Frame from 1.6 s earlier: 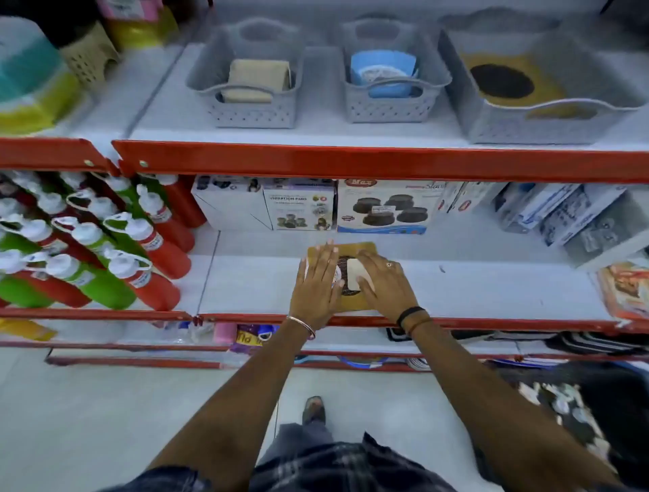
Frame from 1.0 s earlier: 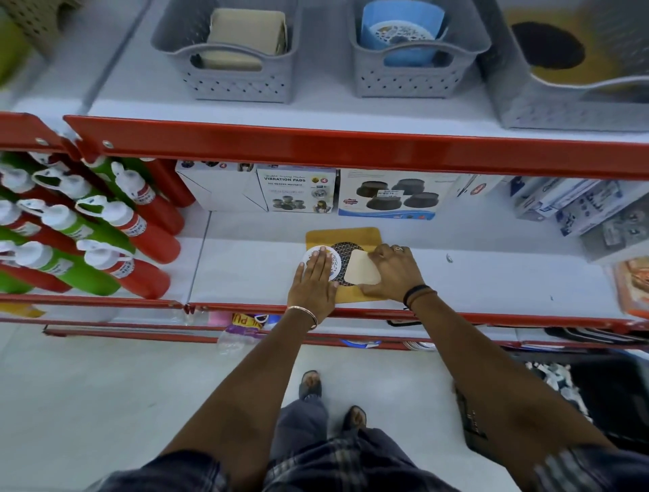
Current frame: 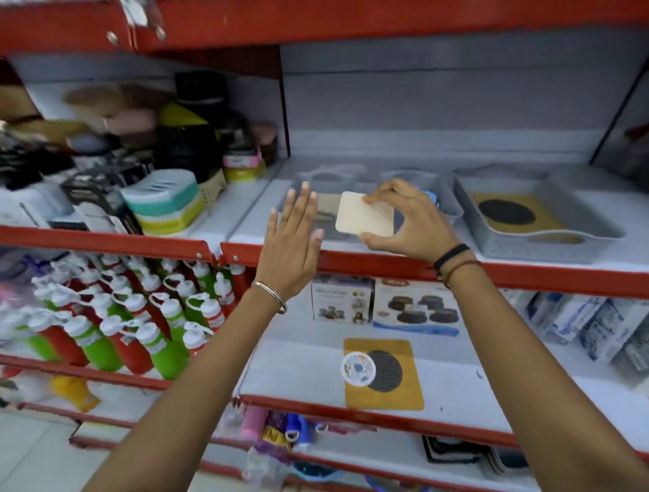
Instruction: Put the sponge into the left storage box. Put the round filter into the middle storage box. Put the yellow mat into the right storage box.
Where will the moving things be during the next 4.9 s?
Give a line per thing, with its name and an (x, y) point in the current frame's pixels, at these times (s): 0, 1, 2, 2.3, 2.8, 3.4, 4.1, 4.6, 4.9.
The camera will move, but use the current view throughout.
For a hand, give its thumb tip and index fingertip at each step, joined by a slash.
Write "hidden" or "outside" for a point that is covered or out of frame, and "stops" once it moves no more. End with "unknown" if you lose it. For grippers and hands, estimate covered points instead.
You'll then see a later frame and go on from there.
beige square sponge: (364, 215) (322, 204) stops
white round patterned filter: (358, 368) (358, 368) (354, 368) (363, 369) (431, 311) (420, 186) (413, 205) stops
left hand: (319, 228)/(313, 191) (303, 185)/(311, 188) (341, 378)/(335, 356) (344, 372)/(340, 348) (393, 309)/(383, 266) (401, 197)/(408, 173) (409, 183)/(424, 167) (381, 338)/(383, 328) (359, 391)/(346, 372)
right hand: (362, 235)/(367, 201) (328, 176)/(330, 168) (343, 380)/(357, 356) (351, 380)/(366, 359) (429, 339)/(427, 305) (413, 202)/(417, 182) (434, 169)/(430, 163) (423, 346)/(417, 335) (414, 405)/(417, 380)

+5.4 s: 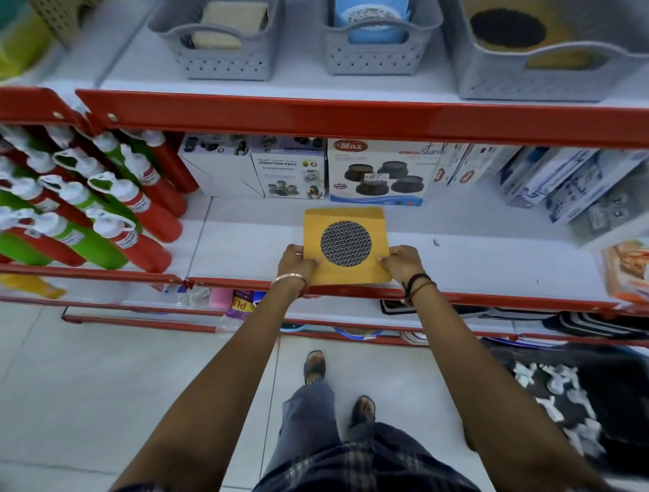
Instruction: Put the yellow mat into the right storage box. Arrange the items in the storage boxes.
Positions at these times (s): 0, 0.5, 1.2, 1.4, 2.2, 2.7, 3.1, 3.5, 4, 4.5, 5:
beige square sponge: (231, 21) (231, 21) (231, 21) (231, 21) (231, 21) (231, 21) (231, 21) (231, 21) (231, 21) (224, 13) (220, 14)
yellow mat with black mesh circle: (346, 244) (352, 201) outside (552, 16) (505, 36) (506, 20) (521, 25) stops
left hand: (319, 259)/(311, 256) (311, 239)/(297, 232) outside outside/(534, 9) (502, 52)/(510, 43) (528, 22)/(512, 32) (378, 33)/outside (369, 34)/(366, 12) outside (209, 39)/(222, 14) outside/(233, 12)
right hand: (375, 257)/(377, 259) (408, 226)/(415, 218) outside outside/(642, 10) (540, 49)/(527, 31) (533, 26)/(533, 24) (396, 13)/outside (381, 24)/outside outside (243, 41)/outside outside/(242, 11)

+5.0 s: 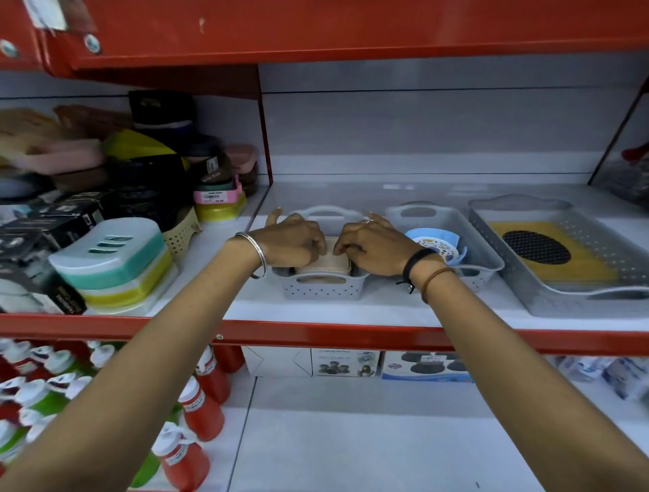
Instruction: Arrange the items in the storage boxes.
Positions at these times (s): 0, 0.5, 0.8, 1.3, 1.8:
gray perforated storage basket: (322, 258) (325, 255) (327, 260) (333, 281) (344, 287)
small gray perforated storage basket: (443, 246) (432, 250) (441, 254) (456, 279) (460, 275)
left hand: (314, 247)/(329, 252) (345, 263)/(333, 277) (335, 275)/(337, 284) (335, 304)/(337, 311) (499, 309)/(477, 303)
right hand: (348, 243)/(335, 250) (427, 245)/(434, 259) (431, 267)/(433, 268) (441, 308)/(440, 306) (593, 286)/(636, 320)

